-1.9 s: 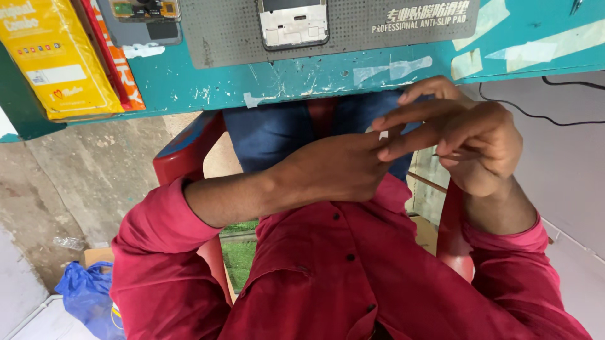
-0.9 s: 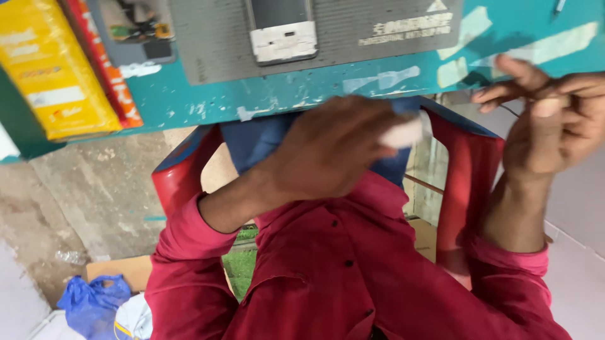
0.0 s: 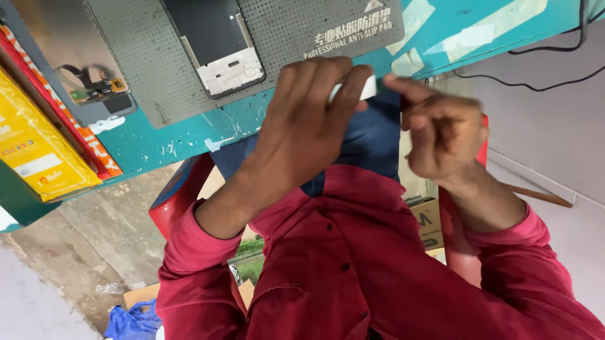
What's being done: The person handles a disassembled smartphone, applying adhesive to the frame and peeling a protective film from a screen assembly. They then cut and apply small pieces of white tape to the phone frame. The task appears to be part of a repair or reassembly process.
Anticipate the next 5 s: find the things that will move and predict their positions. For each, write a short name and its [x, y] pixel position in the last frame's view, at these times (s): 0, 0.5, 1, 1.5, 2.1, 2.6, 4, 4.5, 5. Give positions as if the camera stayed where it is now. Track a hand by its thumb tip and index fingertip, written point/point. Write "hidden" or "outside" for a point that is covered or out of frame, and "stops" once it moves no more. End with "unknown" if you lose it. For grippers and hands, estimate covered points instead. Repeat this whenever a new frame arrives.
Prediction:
roll of white tape: [362, 89] outside outside outside outside hidden [404, 6] stops
small metal cutter blade: hidden hidden hidden [466, 7] [465, 4] [466, 20] [467, 17] hidden hidden
left hand: [357, 100]/[363, 68] [437, 4]/outside [436, 8]/outside [432, 16]/outside [431, 14]/outside [411, 10]/outside [393, 23]/outside [391, 28]/outside [391, 27]/outside
right hand: [421, 113]/[432, 106] [501, 40]/[515, 35] [481, 38]/[489, 36] [457, 25]/[467, 26] [465, 25]/[467, 30] [462, 28]/[470, 33] [457, 26]/[466, 34] [466, 26]/[471, 35] [473, 22]/[477, 32]

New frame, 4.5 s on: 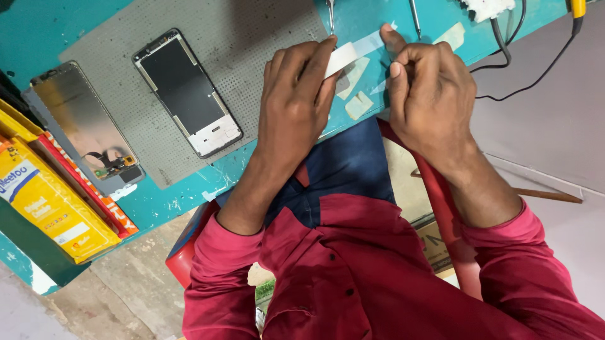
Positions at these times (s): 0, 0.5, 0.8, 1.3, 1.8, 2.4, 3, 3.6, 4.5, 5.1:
roll of white tape: [339, 59] [339, 60] [342, 58] [343, 53] [343, 55] [344, 55] [346, 56] [344, 55] [424, 4] outside
small metal cutter blade: hidden hidden hidden hidden [367, 44] [358, 42] [356, 43] [367, 64] [498, 6] hidden
left hand: [337, 76]/[333, 39] [337, 75]/[331, 38] [337, 76]/[332, 33] [334, 69]/[336, 24] [335, 71]/[336, 26] [335, 71]/[336, 26] [339, 70]/[338, 27] [335, 71]/[335, 28] [420, 3]/outside outside
right hand: [400, 61]/[406, 68] [401, 60]/[407, 66] [369, 81]/[370, 67] [375, 86]/[384, 85] [383, 57]/[382, 43] [373, 66]/[369, 55] [369, 67]/[367, 55] [375, 87]/[375, 79] [521, 34]/[518, 23] outside

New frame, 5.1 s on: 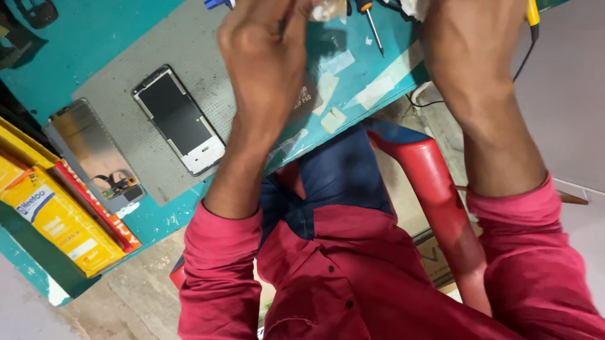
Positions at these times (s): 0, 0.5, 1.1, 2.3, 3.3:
roll of white tape: [327, 8] outside outside hidden hidden
right hand: [460, 6]/[451, 6] [410, 14]/outside [333, 20]/outside outside [370, 48]/[362, 31]

